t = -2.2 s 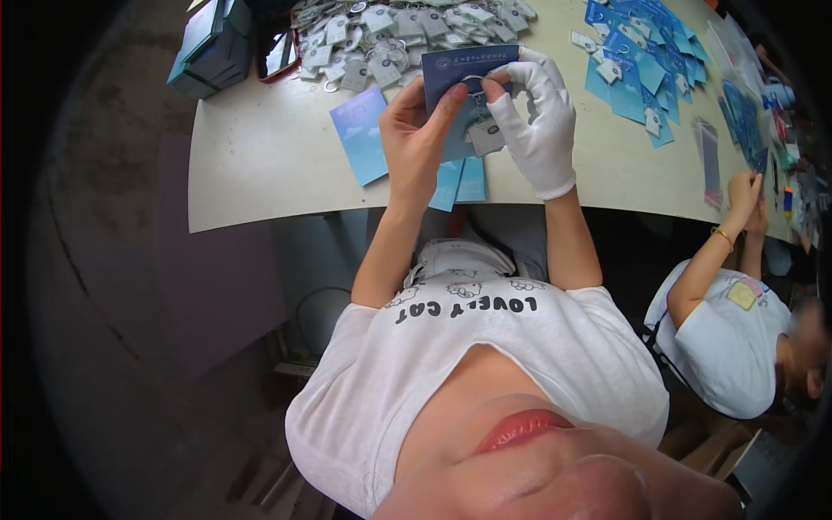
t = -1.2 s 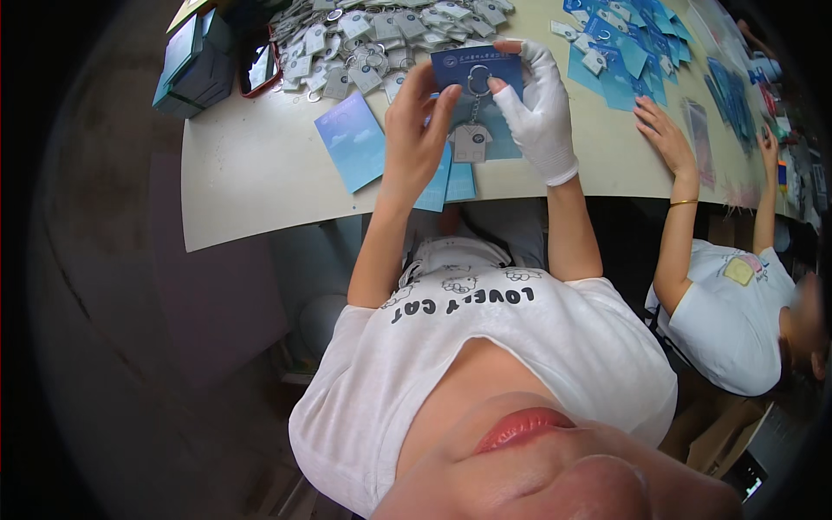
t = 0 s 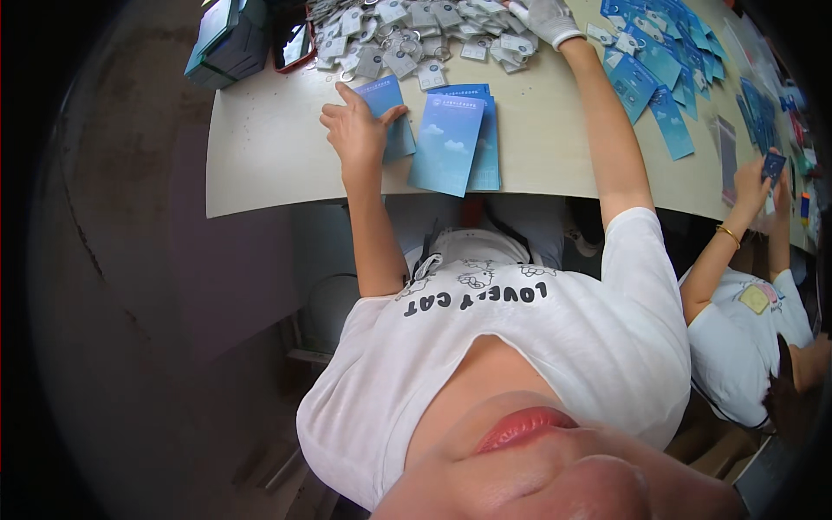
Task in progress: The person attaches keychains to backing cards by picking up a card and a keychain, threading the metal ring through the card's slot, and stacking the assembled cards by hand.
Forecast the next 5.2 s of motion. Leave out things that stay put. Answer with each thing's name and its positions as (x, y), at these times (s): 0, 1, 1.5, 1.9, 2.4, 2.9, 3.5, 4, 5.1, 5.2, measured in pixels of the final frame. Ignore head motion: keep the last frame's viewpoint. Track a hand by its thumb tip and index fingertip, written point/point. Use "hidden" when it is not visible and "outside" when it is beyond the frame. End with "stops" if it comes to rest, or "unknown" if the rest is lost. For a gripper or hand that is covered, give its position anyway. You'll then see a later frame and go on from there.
blue backing card: (386, 117) (292, 194) (521, 90) (525, 87) (501, 92) (506, 94) (594, 71) (640, 64) stops
white T-shirt keychain: hidden hidden (534, 130) (544, 118) (518, 122) (513, 131) (601, 35) (601, 35) hidden hidden
blue backing card: (447, 143) (447, 143) (447, 143) (424, 121) (423, 124) (423, 124) (439, 127) (394, 97) (485, 66) (491, 65)
left hand: (399, 113)/(333, 89) (282, 198)/(269, 188) (503, 89)/(494, 76) (407, 89)/(383, 68) (501, 81)/(494, 70) (494, 82)/(487, 67) (444, 125)/(386, 94) (390, 85)/(382, 78) (475, 58)/(471, 56) (483, 59)/(479, 56)
right hand: (509, 5)/outside (552, 5)/outside (541, 75)/(543, 69) (551, 61)/(552, 55) (519, 79)/(528, 70) (513, 79)/(533, 37) (595, 37)/(601, 29) (534, 45)/(531, 33) (551, 58)/(558, 52) (549, 57)/(556, 50)

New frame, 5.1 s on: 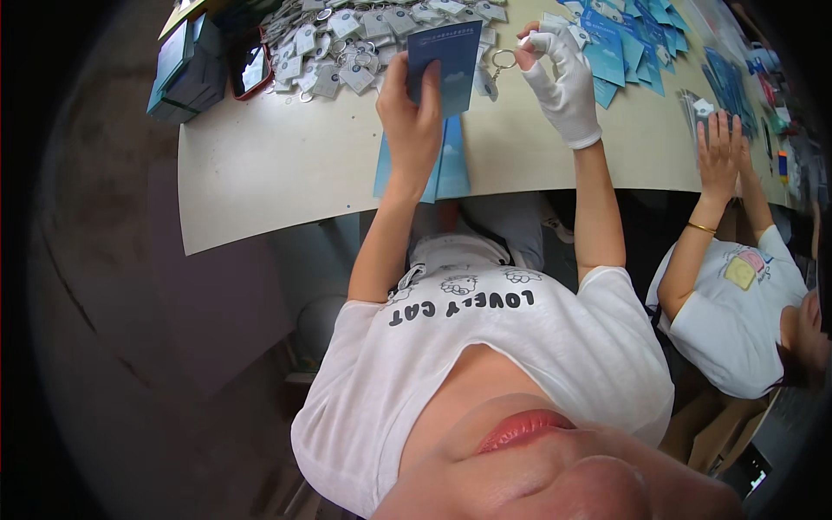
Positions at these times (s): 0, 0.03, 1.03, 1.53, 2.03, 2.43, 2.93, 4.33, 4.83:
blue backing card: (443, 71) (449, 70) (478, 85) (616, 63) (604, 65) (604, 65) (604, 65) (604, 65) hidden
white T-shirt keychain: (485, 83) (484, 84) (478, 119) (603, 75) (620, 75) (620, 75) (620, 75) hidden hidden
blue backing card: (403, 162) (403, 162) (403, 162) (403, 162) (421, 148) (404, 147) (403, 135) (482, 100) (544, 81)
white T-shirt keychain: hidden hidden hidden hidden hidden (437, 56) hidden (463, 136) (539, 99)
blue backing card: hidden hidden hidden hidden hidden hidden (427, 149) (427, 149) (410, 139)
left hand: (432, 65)/(429, 62) (441, 64)/(437, 61) (472, 79)/(467, 61) (416, 131)/(367, 120) (412, 129)/(378, 123) (392, 120)/(369, 124) (387, 105)/(366, 101) (446, 103)/(432, 87) (407, 123)/(364, 121)
right hand: (511, 55)/(518, 48) (509, 55)/(516, 47) (493, 67)/(519, 41) (620, 43)/(640, 30) (439, 56)/(445, 43) (454, 60)/(460, 53) (498, 33)/(492, 24) (496, 80)/(506, 52) (565, 41)/(576, 26)

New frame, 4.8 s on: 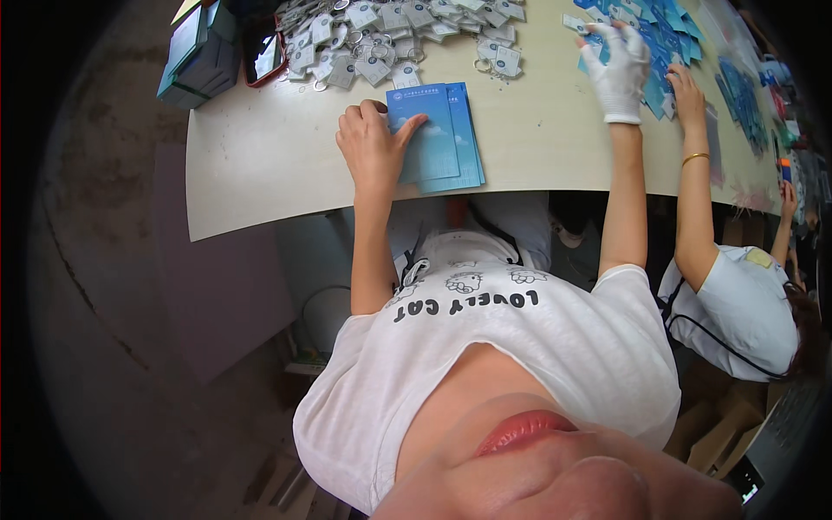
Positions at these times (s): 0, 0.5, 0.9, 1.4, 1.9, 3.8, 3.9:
blue backing card: (561, 76) (610, 68) (610, 68) (610, 68) (610, 68) hidden hidden
white T-shirt keychain: (555, 94) (615, 73) (615, 73) (615, 73) (615, 73) hidden hidden
blue backing card: (424, 133) (400, 121) (405, 123) (400, 132) (439, 104) (591, 56) (591, 56)
white T-shirt keychain: hidden hidden (496, 53) (499, 75) (449, 136) (585, 50) (585, 50)
blue backing card: hidden (433, 138) (433, 137) (433, 137) (433, 137) (359, 86) (358, 82)
left hand: (421, 117)/(377, 113) (391, 102)/(375, 119) (401, 108)/(361, 114) (385, 106)/(363, 103) (431, 101)/(429, 85) (360, 78)/(351, 72) (363, 77)/(354, 70)
right hand: (579, 41)/(590, 27) (489, 71)/(494, 66) (512, 51)/(521, 42) (510, 63)/(519, 55) (454, 80)/(468, 73) (441, 35)/(445, 31) (443, 36)/(446, 31)

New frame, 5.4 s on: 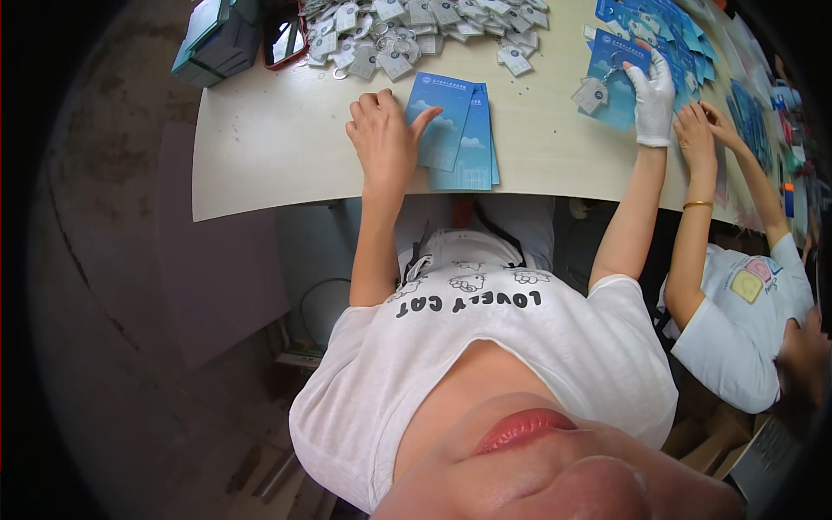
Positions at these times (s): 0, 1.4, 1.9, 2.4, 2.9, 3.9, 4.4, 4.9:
blue backing card: (438, 121) (464, 80) (480, 92) (485, 94) (491, 97) (615, 84) stops
white T-shirt keychain: hidden (470, 122) (493, 126) (491, 130) (483, 137) (620, 88) stops
blue backing card: (468, 140) (468, 140) (468, 140) (468, 140) (468, 140) (348, 85) (458, 75) (468, 83)
white T-shirt keychain: hidden hidden hidden hidden hidden hidden (490, 98) (477, 126)
left hand: (434, 110)/(391, 96) (447, 84)/(439, 87) (476, 83)/(470, 69) (478, 91)/(476, 77) (484, 88)/(470, 65) (353, 79)/(348, 73) (457, 63)/(454, 52) (455, 71)/(430, 44)
right hand: (625, 64)/(633, 43) (493, 71)/(497, 53) (492, 78)/(509, 67) (507, 78)/(544, 56) (511, 77)/(529, 44) (449, 29)/(449, 18) (483, 50)/(482, 43) (478, 72)/(493, 38)

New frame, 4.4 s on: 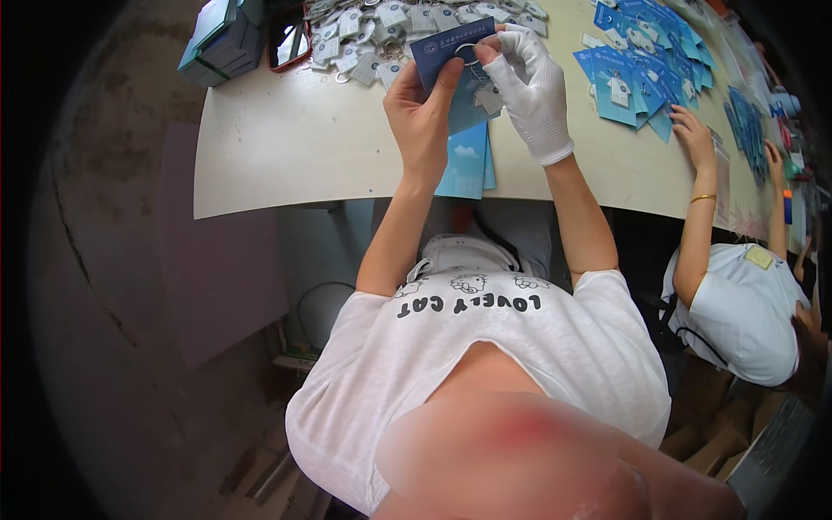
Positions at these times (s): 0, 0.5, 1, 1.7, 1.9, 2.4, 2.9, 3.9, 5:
blue backing card: (458, 75) (467, 84) (626, 78) hidden hidden hidden hidden hidden hidden
white T-shirt keychain: (489, 99) (475, 128) (598, 72) hidden hidden hidden hidden hidden hidden
blue backing card: (462, 156) (462, 156) (462, 156) (432, 115) (424, 111) (422, 60) (471, 91) (582, 62) (582, 62)
white T-shirt keychain: hidden hidden hidden hidden hidden (487, 65) (478, 127) (556, 62) (556, 62)
blue backing card: hidden hidden hidden (439, 153) (439, 153) (439, 153) (439, 153) (447, 138) (423, 125)
left hand: (456, 63)/(454, 53) (455, 72)/(431, 46) (465, 131)/(420, 110) (420, 83)/(410, 74) (402, 80)/(404, 77) (394, 59)/(405, 62) (462, 77)/(465, 63) (449, 127)/(411, 112) (428, 98)/(396, 81)
right hand: (482, 51)/(482, 45) (477, 74)/(492, 41) (622, 60)/(634, 45) (488, 25)/(487, 8) (474, 22)/(473, 2) (514, 44)/(512, 35) (484, 73)/(496, 64) (579, 65)/(588, 48) (540, 78)/(549, 70)

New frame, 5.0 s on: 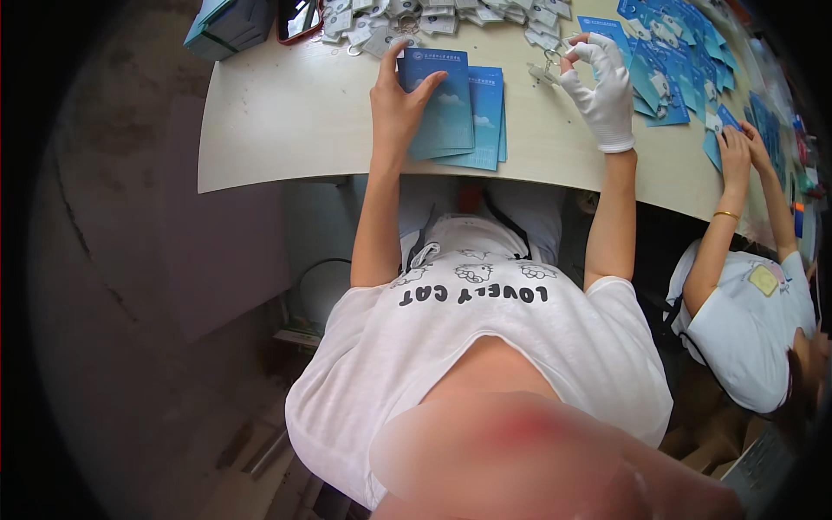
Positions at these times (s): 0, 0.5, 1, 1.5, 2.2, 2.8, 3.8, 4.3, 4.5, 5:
blue backing card: (437, 100) (460, 91) (465, 94) (473, 97) (495, 83) (513, 73) (515, 63) (525, 70) (520, 65) (519, 72)
white T-shirt keychain: (542, 77) (528, 84) (499, 93) (490, 99) (510, 96) (521, 100) (514, 97) (518, 102) (519, 101) (516, 114)
left hand: (444, 73)/(412, 54) (455, 65)/(436, 52) (441, 69)/(420, 43) (467, 69)/(448, 41) (491, 76)/(509, 40) (500, 53)/(495, 46) (515, 59)/(513, 44) stops
right hand: (563, 61)/(573, 54) (550, 64)/(549, 64) (507, 86)/(510, 81) (497, 95)/(502, 93) (515, 84)/(521, 84) (544, 65)/(553, 61) (534, 58)/(545, 49) (541, 58)/(577, 43) (541, 58)/(577, 43) (531, 59)/(566, 28)

